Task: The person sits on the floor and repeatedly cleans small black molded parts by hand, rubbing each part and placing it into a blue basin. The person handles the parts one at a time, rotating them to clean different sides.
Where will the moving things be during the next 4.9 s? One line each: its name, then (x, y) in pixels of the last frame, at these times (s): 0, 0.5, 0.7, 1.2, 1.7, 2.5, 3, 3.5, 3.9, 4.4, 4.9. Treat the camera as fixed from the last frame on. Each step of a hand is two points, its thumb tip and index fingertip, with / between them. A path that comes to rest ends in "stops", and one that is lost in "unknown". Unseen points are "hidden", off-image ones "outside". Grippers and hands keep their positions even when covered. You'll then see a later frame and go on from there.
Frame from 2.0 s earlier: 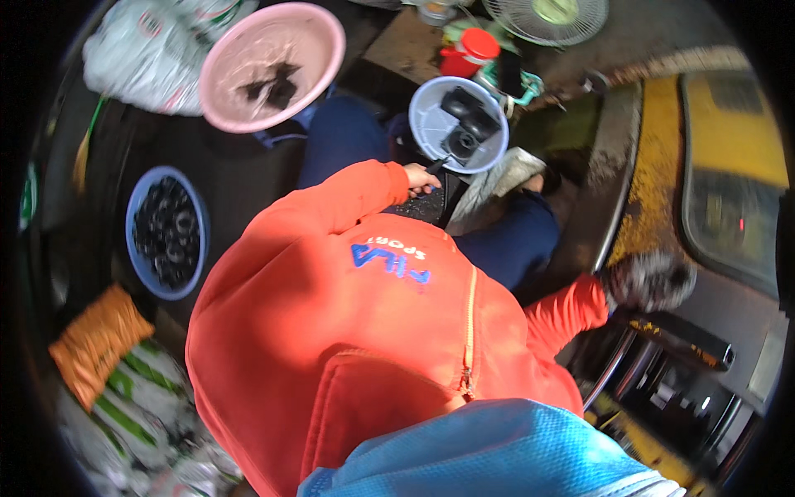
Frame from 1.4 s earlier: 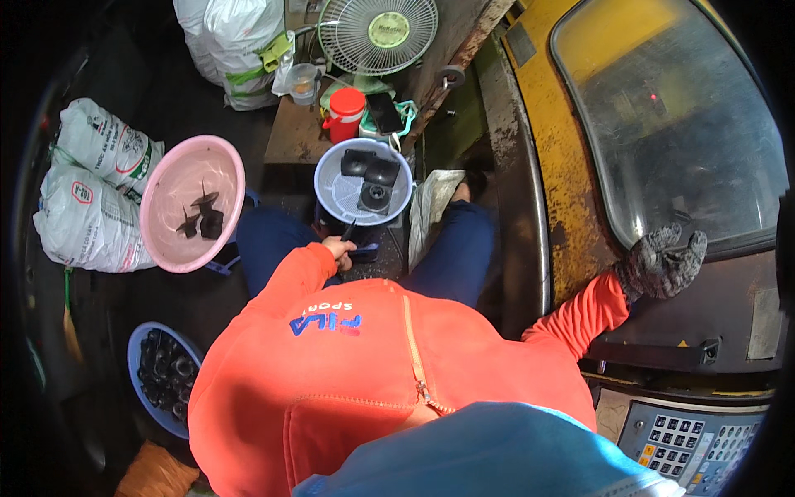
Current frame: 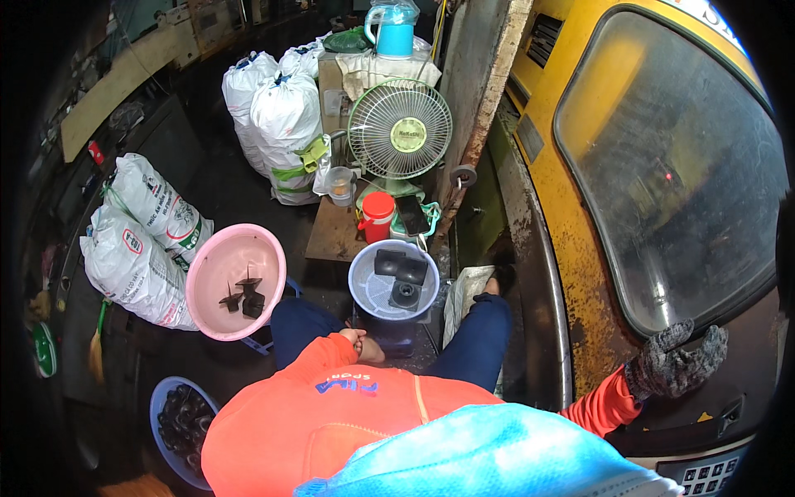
black molded part with round neck: (405, 293) (405, 293) (405, 293) (405, 293) (405, 293) (405, 293) (406, 295) (413, 287) (428, 307) (419, 313) (428, 296)
left hand: (364, 331)/(361, 337) (363, 331)/(365, 333) (361, 330)/(363, 332) (360, 330)/(361, 332) (361, 330)/(362, 331) (430, 340)/(432, 337) (413, 303)/(403, 288) (407, 298)/(413, 265) (437, 309)/(428, 286) (431, 323)/(432, 301) (433, 317)/(436, 280)
right hand: (698, 317)/(714, 324) (695, 317)/(710, 319) (696, 317)/(709, 319) (694, 317)/(707, 319) (695, 317)/(709, 320) (428, 332)/(426, 320) (435, 307)/(432, 302) (421, 311)/(427, 288) (411, 306)/(412, 287) (404, 330)/(402, 301) (409, 308)/(414, 282)

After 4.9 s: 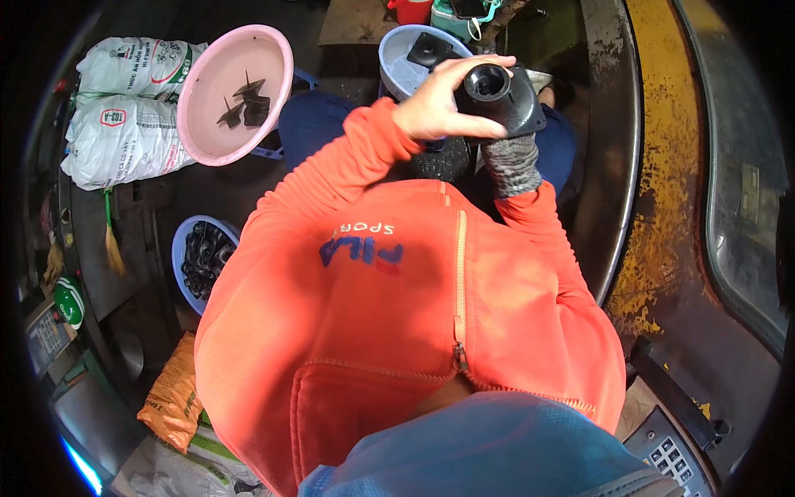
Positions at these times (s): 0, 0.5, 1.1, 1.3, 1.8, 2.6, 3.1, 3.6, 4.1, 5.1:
black molded part with round neck: (497, 98) (490, 114) (481, 112) (495, 112) (482, 142) (491, 100) (487, 97) (493, 96) (488, 94) (481, 113)
left hand: (501, 129)/(512, 79) (507, 132)/(508, 102) (492, 137)/(502, 108) (508, 129)/(512, 95) (485, 166)/(504, 143) (509, 113)/(495, 77) (505, 111)/(498, 78) (509, 104)/(496, 72) (508, 112)/(495, 77) (475, 146)/(509, 101)
right hand: (463, 108)/(472, 75) (468, 133)/(465, 96) (454, 121)/(466, 85) (458, 104)/(478, 73) (458, 147)/(453, 101) (457, 108)/(461, 89) (464, 110)/(465, 89) (460, 108)/(462, 91) (462, 103)/(462, 85) (457, 103)/(471, 54)

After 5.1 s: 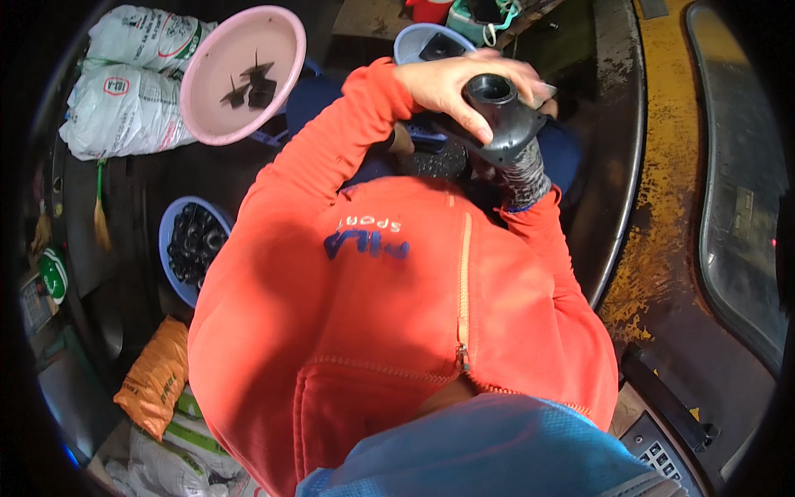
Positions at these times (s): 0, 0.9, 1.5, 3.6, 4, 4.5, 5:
black molded part with round neck: (499, 112) (487, 147) (505, 108) (440, 79) (453, 57) (458, 62) (445, 88)
left hand: (490, 143)/(526, 104) (469, 174)/(508, 149) (512, 120)/(514, 88) (428, 69)/(466, 50) (444, 72)/(459, 15) (447, 84)/(464, 22) (399, 66)/(442, 35)
right hand: (478, 99)/(496, 55) (466, 141)/(468, 102) (471, 102)/(477, 83) (484, 110)/(475, 87) (482, 118)/(474, 88) (498, 87)/(482, 105) (475, 101)/(466, 72)

